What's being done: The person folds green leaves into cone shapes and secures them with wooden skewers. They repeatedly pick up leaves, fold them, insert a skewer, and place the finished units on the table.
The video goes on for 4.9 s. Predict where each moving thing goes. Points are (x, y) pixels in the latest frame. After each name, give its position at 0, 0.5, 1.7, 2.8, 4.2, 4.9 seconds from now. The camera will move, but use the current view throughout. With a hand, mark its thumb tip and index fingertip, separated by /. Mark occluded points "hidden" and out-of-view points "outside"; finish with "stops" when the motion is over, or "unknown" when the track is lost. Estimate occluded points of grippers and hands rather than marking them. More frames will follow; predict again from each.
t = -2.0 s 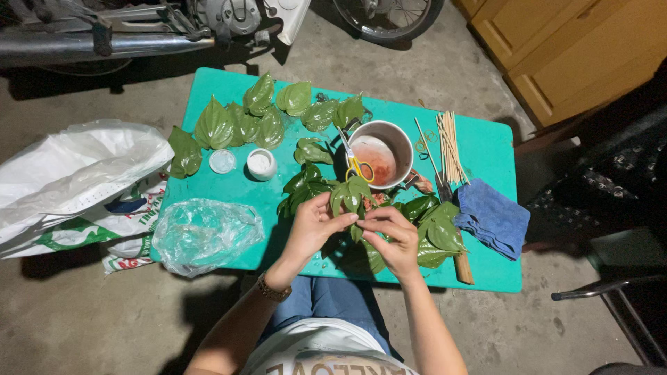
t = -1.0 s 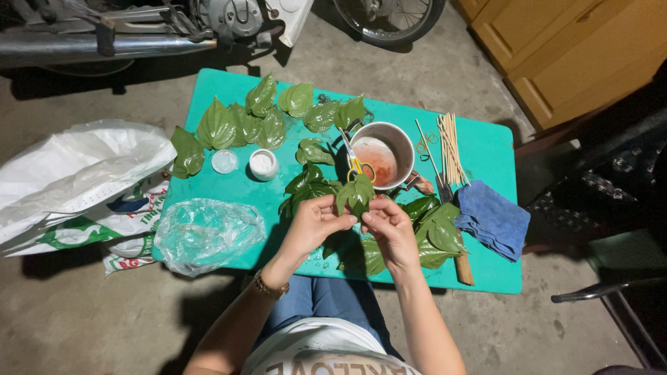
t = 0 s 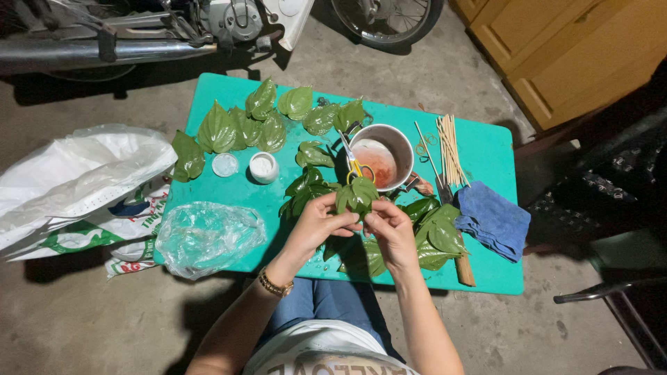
folded green betel leaf: (356, 196) (361, 198) (359, 209) (358, 202) (366, 196) (351, 197)
left hand: (353, 216)/(358, 204) (361, 220)/(363, 202) (361, 227)/(360, 202) (351, 217)/(347, 209) (356, 218)/(354, 194) (344, 209)/(343, 199)

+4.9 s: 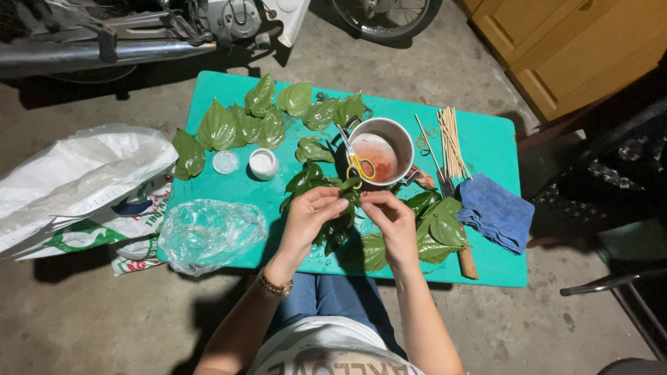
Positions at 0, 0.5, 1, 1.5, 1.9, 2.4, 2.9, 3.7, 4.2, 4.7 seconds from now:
folded green betel leaf: (349, 191) (350, 192) (359, 189) (365, 208) (363, 214) (365, 214) (359, 210) (347, 199) (341, 197) (340, 214)
wooden skewer: (429, 147) (429, 147) (429, 147) (429, 147) (429, 147) (429, 147) (429, 147) (441, 125) (447, 124) hidden
left hand: (342, 203)/(341, 193) (343, 207)/(341, 198) (346, 205)/(347, 192) (350, 218)/(343, 202) (351, 226)/(346, 205) (352, 224)/(351, 208) (344, 219)/(342, 205) (332, 206)/(332, 193) (327, 207)/(327, 192) (333, 220)/(329, 207)
right hand: (366, 206)/(363, 202) (358, 209)/(359, 207) (360, 207)/(361, 205) (354, 217)/(356, 209) (357, 219)/(357, 216) (358, 218)/(359, 215) (452, 161)/(450, 154) (440, 153)/(444, 154) (435, 146)/(435, 145) (340, 225)/(335, 211)

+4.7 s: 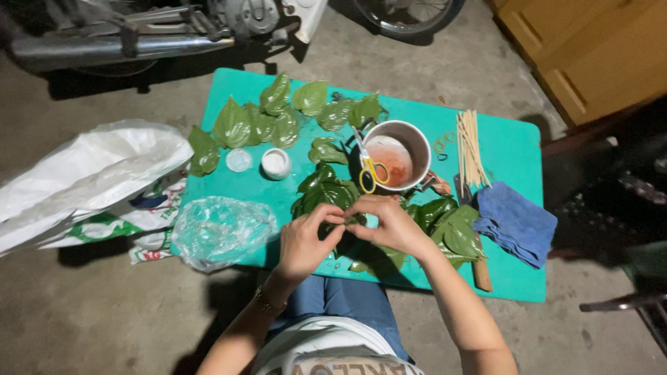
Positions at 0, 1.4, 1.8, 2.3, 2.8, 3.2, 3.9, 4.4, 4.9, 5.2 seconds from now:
folded green betel leaf: (349, 221) (332, 224) (327, 220) (325, 229) (331, 242) (336, 241) (354, 227) (347, 216) (344, 211) (339, 209)
left hand: (342, 227)/(338, 213) (325, 223)/(320, 204) (328, 221)/(320, 200) (329, 222)/(323, 201) (334, 248)/(338, 233) (337, 245)/(341, 234) (335, 231)/(334, 220) (331, 223)/(338, 212) (330, 223)/(338, 213) (326, 222)/(331, 213)
right hand: (349, 232)/(344, 217) (341, 218)/(342, 216) (335, 224)/(339, 218) (334, 227)/(335, 223) (340, 248)/(345, 241) (346, 249)/(349, 240) (378, 224)/(376, 220) (387, 219)/(386, 215) (396, 218)/(394, 214) (395, 217)/(393, 212)

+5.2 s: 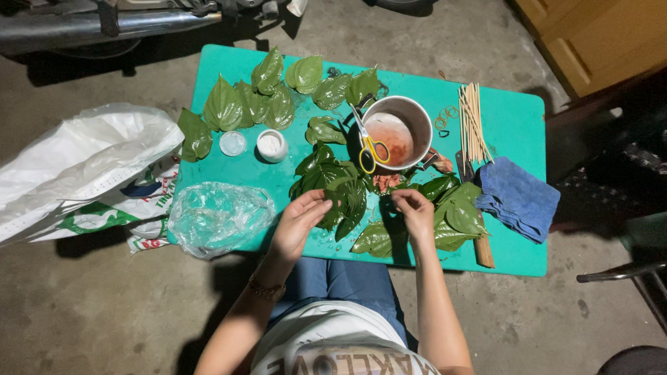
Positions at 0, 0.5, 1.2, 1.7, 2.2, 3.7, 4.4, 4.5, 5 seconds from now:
folded green betel leaf: (339, 191) (335, 189) (338, 188) (339, 191) (335, 189) (372, 229) (358, 209) (362, 211) (346, 213)
left hand: (326, 204)/(331, 196) (323, 203)/(324, 194) (324, 202)/(327, 193) (328, 205)/(331, 196) (322, 201)/(322, 191) (354, 235)/(346, 210) (338, 221)/(334, 208) (342, 223)/(338, 212) (329, 223)/(323, 213)
right hand: (396, 197)/(393, 192) (451, 150)/(451, 147) (464, 142)/(467, 146) (456, 137)/(459, 137) (447, 119)/(448, 118) (395, 257)/(383, 230) (368, 236)/(367, 228) (364, 228)/(363, 217) (340, 223)/(337, 213)

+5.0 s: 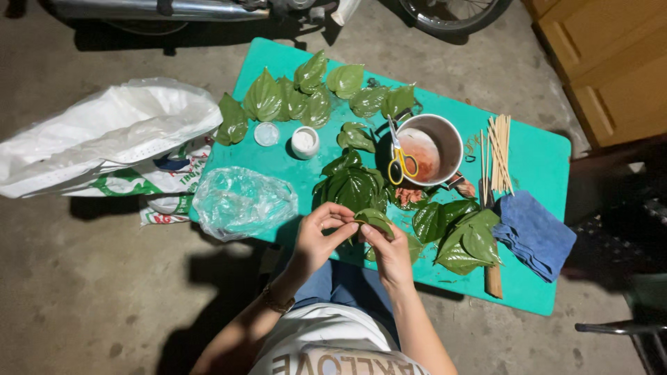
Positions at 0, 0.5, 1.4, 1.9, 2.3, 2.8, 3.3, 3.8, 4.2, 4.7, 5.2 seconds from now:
folded green betel leaf: (373, 220) (364, 215) (394, 223) (456, 239) (483, 236) (476, 247) (494, 222) (485, 221) (483, 222) (509, 225) (498, 235)
knife with wooden handle: (489, 237) (489, 237) (489, 237) (489, 237) (489, 237) (509, 230) (562, 261) (499, 233) (499, 233) (531, 231) (533, 228)
left hand: (355, 226)/(350, 215) (345, 228)/(345, 214) (371, 218)/(375, 214) (435, 240)/(435, 231) (469, 233)/(465, 224) (460, 245)/(458, 238) (485, 224)/(477, 217) (482, 222)/(478, 212) (480, 221)/(476, 212) (494, 223)/(490, 213) (488, 233)/(486, 223)
right hand: (365, 229)/(363, 218) (355, 225)/(354, 217) (387, 227)/(385, 225) (444, 244)/(442, 241) (522, 267)/(526, 261) (529, 264)/(538, 245) (581, 316)/(594, 292) (494, 271)/(512, 260) (487, 269)/(505, 259) (525, 252)/(533, 252) (501, 245)/(508, 240)

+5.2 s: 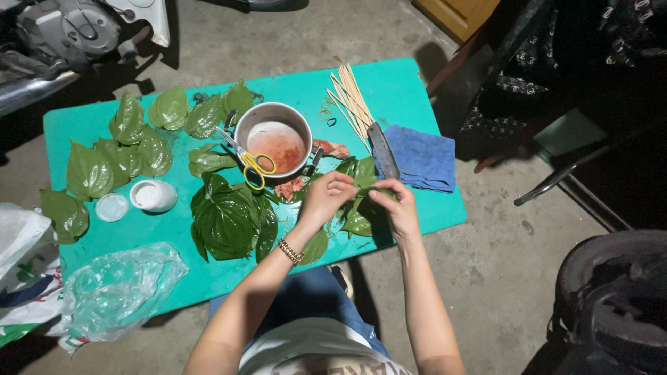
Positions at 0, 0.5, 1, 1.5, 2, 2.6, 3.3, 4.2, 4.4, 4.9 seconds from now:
folded green betel leaf: (365, 189) (366, 190) (359, 193) (360, 186) (358, 182) (363, 169) (358, 172) hidden hidden hidden
knife with wooden handle: (388, 167) (388, 167) (388, 167) (388, 167) (391, 172) (396, 164) (366, 172) (357, 192) stops
left hand: (354, 191)/(350, 183) (329, 206)/(326, 203) (349, 199)/(348, 192) (350, 191)/(351, 182) (347, 186)/(345, 179) (359, 175)/(355, 170) (358, 173)/(351, 167) (90, 229)/(86, 225) (44, 241)/(46, 241) (66, 222)/(79, 226)
right hand: (372, 195)/(376, 187) (378, 191)/(381, 187) (366, 193)/(365, 187) (368, 196)/(368, 189) (395, 199)/(402, 193) (395, 205)/(405, 194) (367, 208)/(378, 198) (321, 212)/(322, 207) (283, 226)/(283, 221) (241, 249)/(240, 246)

